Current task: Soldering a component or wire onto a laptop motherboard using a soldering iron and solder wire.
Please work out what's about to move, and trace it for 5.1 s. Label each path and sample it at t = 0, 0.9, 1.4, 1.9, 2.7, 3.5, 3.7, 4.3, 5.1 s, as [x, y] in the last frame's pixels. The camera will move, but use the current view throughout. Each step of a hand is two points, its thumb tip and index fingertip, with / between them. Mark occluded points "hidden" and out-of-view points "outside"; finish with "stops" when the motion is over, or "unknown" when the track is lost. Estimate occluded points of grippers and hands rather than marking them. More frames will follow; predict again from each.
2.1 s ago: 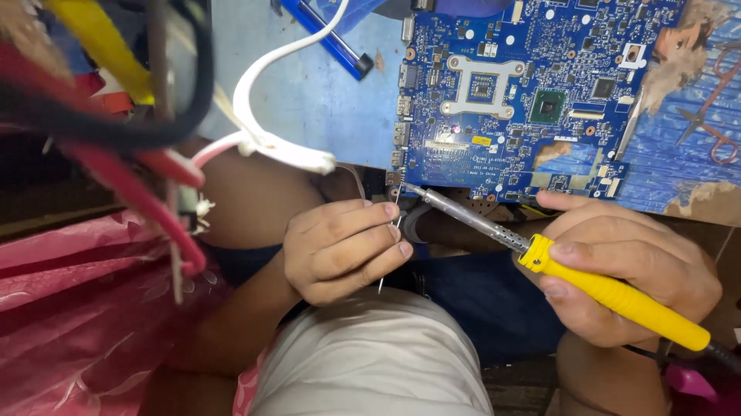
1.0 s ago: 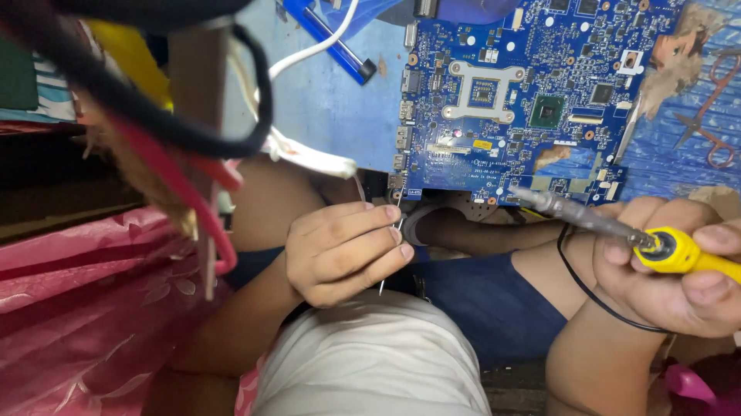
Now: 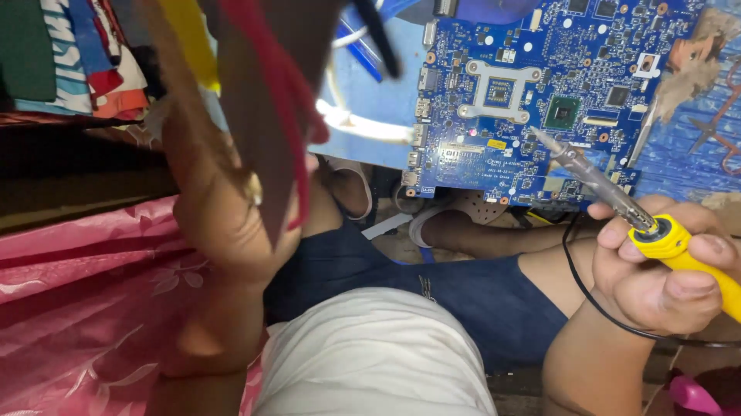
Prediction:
yellow-handled soldering iron: [654, 235] [719, 214] outside outside [695, 320] [606, 251] [594, 250] [570, 244] [609, 261]
small spool of solder wire: hidden hidden hidden hidden [503, 329] [473, 290] [470, 287] [472, 286] [394, 228]
left hand: [269, 130]/[213, 76] [390, 97]/[391, 66] unknown
right hand: [698, 278]/[692, 252] [735, 280]/[736, 240] outside outside [553, 338]/[627, 373] [504, 292]/[557, 309] [494, 288]/[543, 305] [484, 292]/[527, 302] [684, 386]/[668, 281]

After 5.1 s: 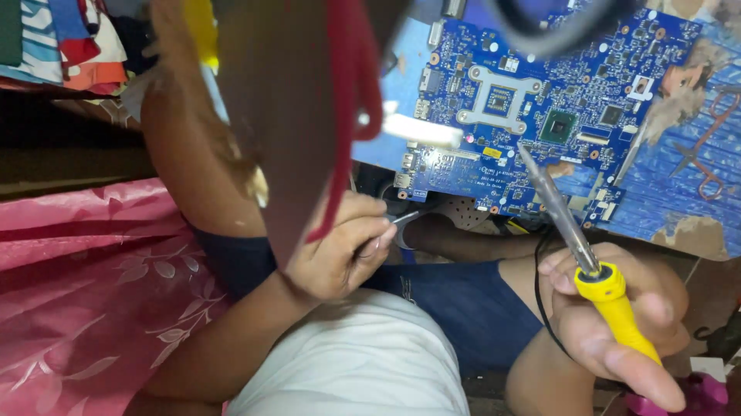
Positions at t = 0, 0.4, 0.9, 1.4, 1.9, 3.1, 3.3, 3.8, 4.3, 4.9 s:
yellow-handled soldering iron: [594, 275] [557, 282] [538, 255] [514, 258] [556, 251] [528, 266] stops
small spool of solder wire: [384, 229] [394, 210] [386, 273] [406, 317] [388, 238] [393, 231] stops
left hand: [387, 236]/[388, 225] [369, 208]/[376, 201] [421, 262]/[414, 262] [447, 321]/[441, 314] [396, 230]/[390, 228] [402, 212]/[391, 222] stops
right hand: [657, 400]/[651, 299] [591, 330]/[596, 286] [505, 294]/[536, 298] [520, 311]/[494, 291] [579, 291]/[590, 266] [548, 290]/[557, 273] [547, 290]/[555, 271] stops

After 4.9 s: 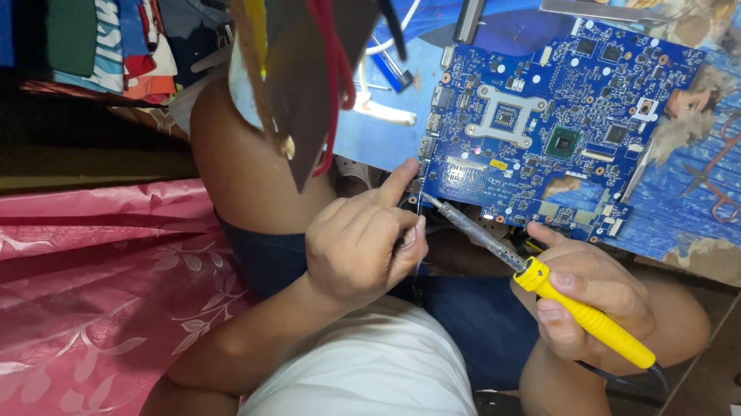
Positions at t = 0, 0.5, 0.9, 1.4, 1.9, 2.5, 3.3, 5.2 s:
yellow-handled soldering iron: [533, 275] [534, 274] [535, 275] [535, 277] [533, 278] [534, 278] [530, 276] [548, 272]
small spool of solder wire: [405, 235] [379, 235] hidden hidden hidden hidden hidden hidden
left hand: [412, 217]/[404, 227] [399, 213]/[392, 222] [378, 148]/[378, 146] [339, 145]/[358, 133] [407, 189]/[404, 166] [408, 190]/[407, 169] [405, 192]/[405, 168] [302, 49]/[307, 65]
right hand: [550, 299]/[558, 280] [554, 300]/[561, 282] [553, 302]/[561, 283] [554, 302]/[562, 281] [552, 305]/[560, 282] [551, 304]/[561, 281] [549, 303]/[555, 281] [573, 301]/[578, 280]

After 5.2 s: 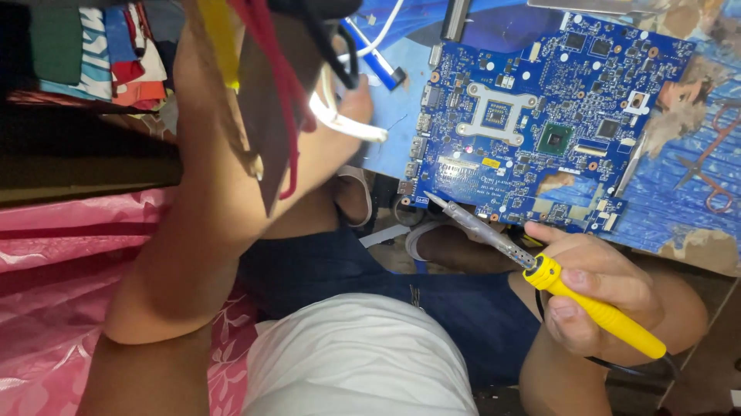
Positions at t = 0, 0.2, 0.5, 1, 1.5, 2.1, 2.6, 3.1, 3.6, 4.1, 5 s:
thin metal tweezers: hidden hidden hidden hidden hidden [363, 199] [374, 224] [380, 206] [360, 244] [369, 230] [373, 215]
left hand: [285, 55]/[291, 71] [233, 80]/[252, 73] [257, 167]/[293, 128] [248, 163]/[309, 123] [325, 78]/[318, 39] [367, 200]/[364, 200] [404, 240]/[399, 213] [383, 216]/[378, 206] [378, 231]/[395, 212] [395, 230]/[403, 222] [396, 222]/[397, 203]

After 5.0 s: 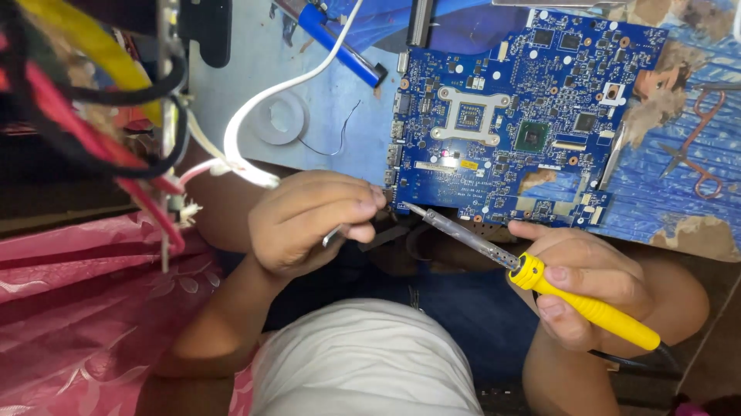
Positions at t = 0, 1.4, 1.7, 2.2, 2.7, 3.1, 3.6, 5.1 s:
thin metal tweezers: [350, 222] [375, 227] stops
left hand: [373, 228]/[373, 208] [389, 235]/[391, 209] [389, 232]/[393, 207] stops
right hand: [550, 295]/[556, 276] [539, 297]/[546, 278] [539, 296]/[546, 277] [538, 296]/[544, 277] stops

